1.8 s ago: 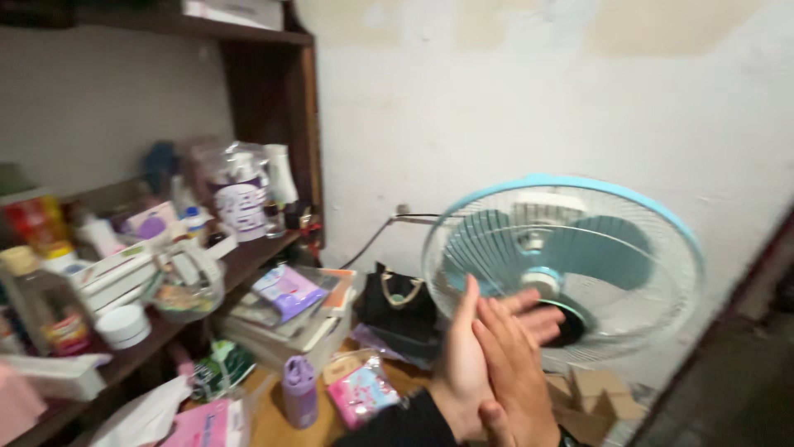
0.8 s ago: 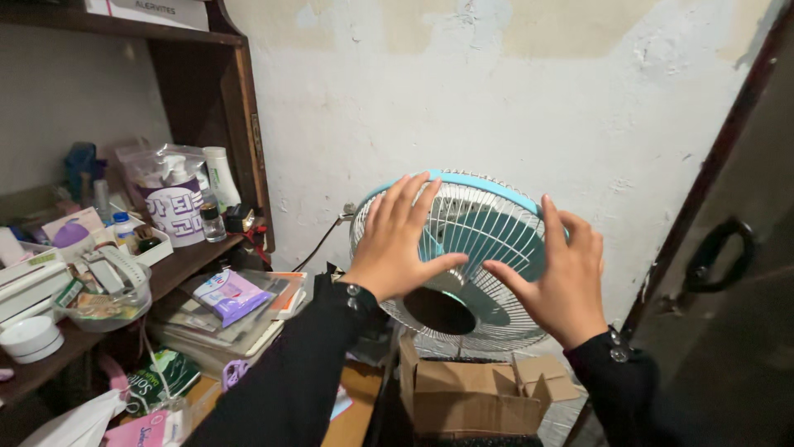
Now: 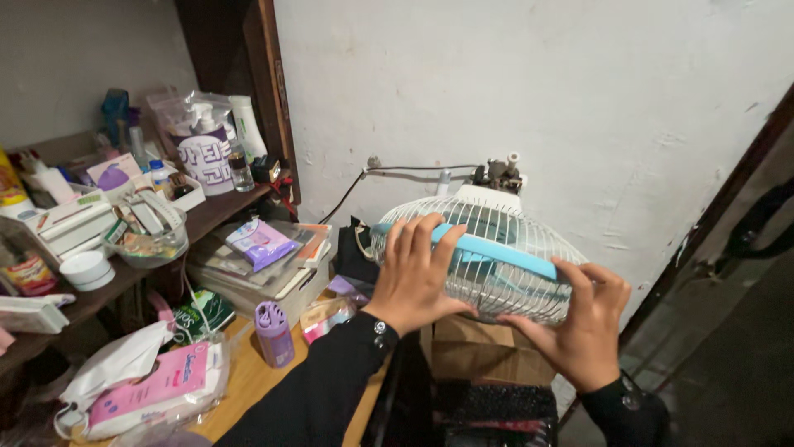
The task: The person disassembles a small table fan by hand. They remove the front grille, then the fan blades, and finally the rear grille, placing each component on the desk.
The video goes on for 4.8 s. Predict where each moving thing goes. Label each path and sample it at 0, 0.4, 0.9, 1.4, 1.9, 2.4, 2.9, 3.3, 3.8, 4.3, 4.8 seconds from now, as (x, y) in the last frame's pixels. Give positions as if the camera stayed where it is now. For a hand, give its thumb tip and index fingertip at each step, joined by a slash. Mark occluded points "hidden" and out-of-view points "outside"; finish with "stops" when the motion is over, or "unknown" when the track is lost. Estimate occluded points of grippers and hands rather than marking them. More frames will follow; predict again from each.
white and blue electric fan: (481, 255) (483, 254) (476, 245) (478, 247) (469, 233) (469, 238) (462, 223) (457, 220) (455, 219) (448, 218) (449, 223)
left hand: (473, 314)/(462, 226) (461, 303)/(450, 214) (450, 291)/(440, 218) (455, 287)/(443, 222) (533, 320)/(565, 243) (546, 275)/(560, 260) (475, 281)/(499, 277) (498, 319)/(507, 311) (488, 328)/(507, 324) (524, 357)/(524, 345) (543, 348)/(463, 328)
right hand: (504, 320)/(558, 260) (511, 324)/(559, 257) (469, 298)/(501, 240) (493, 302)/(524, 242) (531, 296)/(570, 249) (558, 326)/(590, 267) (489, 333)/(513, 313) (509, 342)/(513, 320) (523, 333)/(521, 314) (551, 343)/(546, 327) (547, 345)/(553, 322)

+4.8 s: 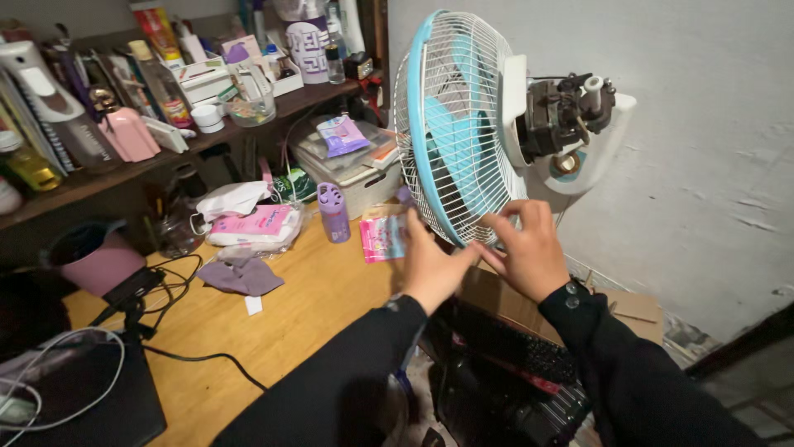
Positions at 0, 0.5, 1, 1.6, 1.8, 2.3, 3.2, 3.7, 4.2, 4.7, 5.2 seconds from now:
left hand: (475, 245)/(410, 206) (461, 235)/(401, 170) (466, 234)/(394, 168) (466, 230)/(389, 161) (457, 236)/(394, 167) (454, 238)/(398, 165) (442, 221)/(452, 226) (445, 231)/(449, 230) (445, 234)/(461, 241) stops
right hand: (478, 243)/(487, 221) (469, 245)/(467, 221) (469, 243)/(460, 213) (479, 250)/(463, 214) (483, 247)/(466, 215) (480, 246)/(468, 214) (470, 251)/(474, 198) (471, 230)/(465, 201) (476, 219)/(471, 209) (480, 249)/(475, 216) (486, 252)/(477, 226)

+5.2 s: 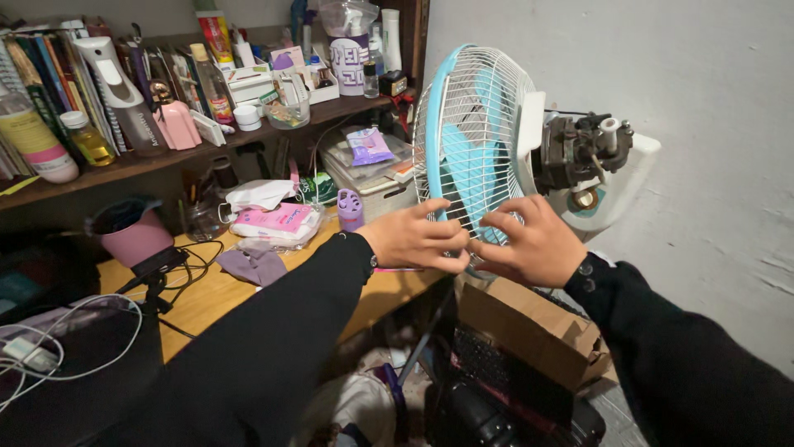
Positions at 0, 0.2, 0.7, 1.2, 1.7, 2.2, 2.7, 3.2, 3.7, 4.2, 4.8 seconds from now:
white and blue electric fan: (489, 154) (490, 155) (482, 162) (494, 187) (506, 171) (502, 179) (438, 141) (437, 141) (443, 149) (439, 150) (457, 153)
left hand: (447, 242)/(461, 255) (448, 242)/(462, 255) (445, 254)/(474, 265) (416, 190)/(438, 104) (444, 198)/(422, 107) (409, 215)/(395, 160) (383, 209)/(380, 160) (386, 191)/(389, 172) (387, 205)/(390, 182) (401, 190)/(403, 183) (408, 188)/(412, 185)
right hand: (479, 267)/(473, 242) (482, 269)/(480, 241) (499, 276)/(500, 251) (593, 233)/(596, 209) (419, 190)/(444, 121) (449, 207)/(471, 139) (355, 205)/(355, 162) (391, 219)/(386, 198) (391, 234)/(390, 208) (391, 234)/(387, 216) (414, 251)/(400, 225)

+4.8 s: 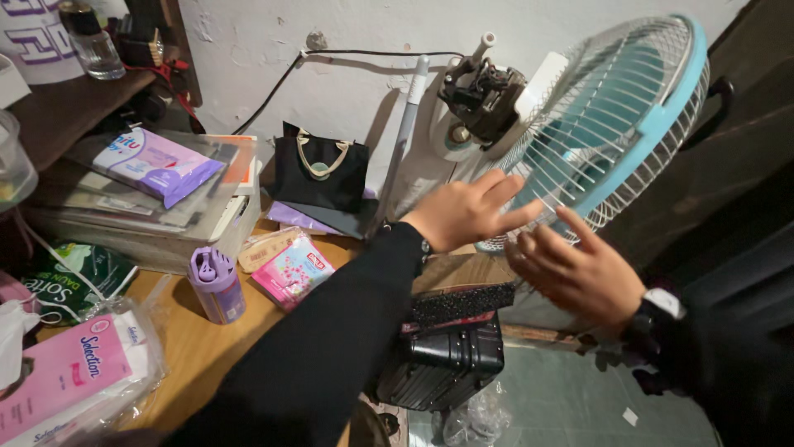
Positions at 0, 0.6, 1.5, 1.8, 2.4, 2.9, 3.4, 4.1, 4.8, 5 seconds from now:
white and blue electric fan: (583, 134) (594, 137) (604, 137) (627, 133) (636, 140) (627, 146) (620, 145) (599, 132) (590, 125) (574, 128)
left hand: (504, 203)/(543, 198) (505, 210)/(548, 213) (475, 188)/(503, 185) (578, 167)/(583, 119) (593, 210)/(627, 105) (583, 214)/(616, 119) (582, 209)/(613, 118) (663, 242)/(738, 140) (647, 224)/(679, 191) (619, 217)/(640, 194)
right hand: (543, 269)/(504, 251) (497, 276)/(480, 248) (580, 201)/(596, 149) (635, 173)/(669, 102) (684, 132)/(665, 107) (647, 102)/(625, 98) (643, 92)/(633, 82) (642, 226)/(693, 173) (592, 244)/(642, 207) (606, 238)/(620, 206)

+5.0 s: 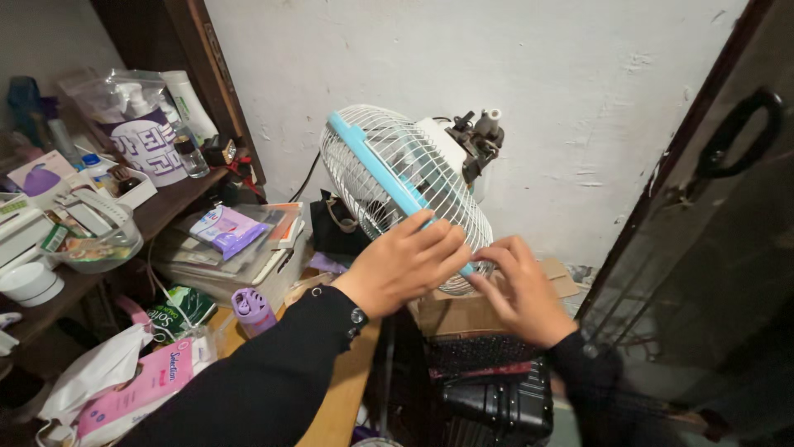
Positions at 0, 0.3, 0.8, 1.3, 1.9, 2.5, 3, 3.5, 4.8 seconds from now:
white and blue electric fan: (412, 192) (410, 190) (440, 192) (454, 186) (449, 189) (460, 197) (453, 193) (456, 191) (437, 182)
left hand: (446, 262)/(460, 243) (445, 276)/(465, 248) (478, 298)/(490, 280) (478, 303)/(484, 295) (480, 303)/(482, 298) (477, 293)/(489, 293) (476, 293)/(480, 286) (471, 300)/(476, 297) (472, 309)/(474, 298)
right hand: (473, 281)/(478, 253) (488, 274)/(481, 250) (513, 284)/(494, 272) (506, 292)/(489, 271) (500, 290)/(481, 268) (495, 273)/(486, 255) (479, 272)/(472, 249) (480, 277)/(475, 251) (491, 287)/(484, 280)

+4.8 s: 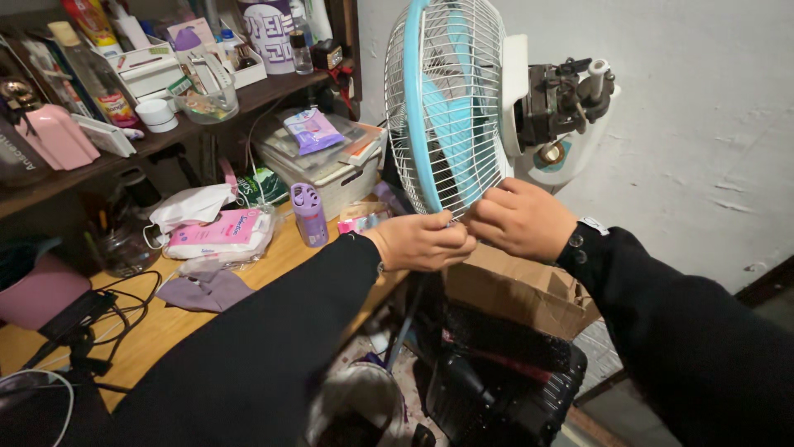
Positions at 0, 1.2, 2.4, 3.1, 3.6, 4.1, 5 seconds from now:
left hand: (457, 250)/(463, 241) (455, 219)/(380, 159) (434, 212)/(387, 145) (444, 193)/(368, 112) (439, 187)/(380, 132) (433, 192)/(387, 133) (445, 179)/(434, 109)
right hand: (484, 236)/(479, 227) (470, 230)/(464, 210) (451, 208)/(442, 183) (470, 219)/(457, 203) (446, 214)/(440, 175) (450, 216)/(449, 174) (451, 181)/(453, 139)

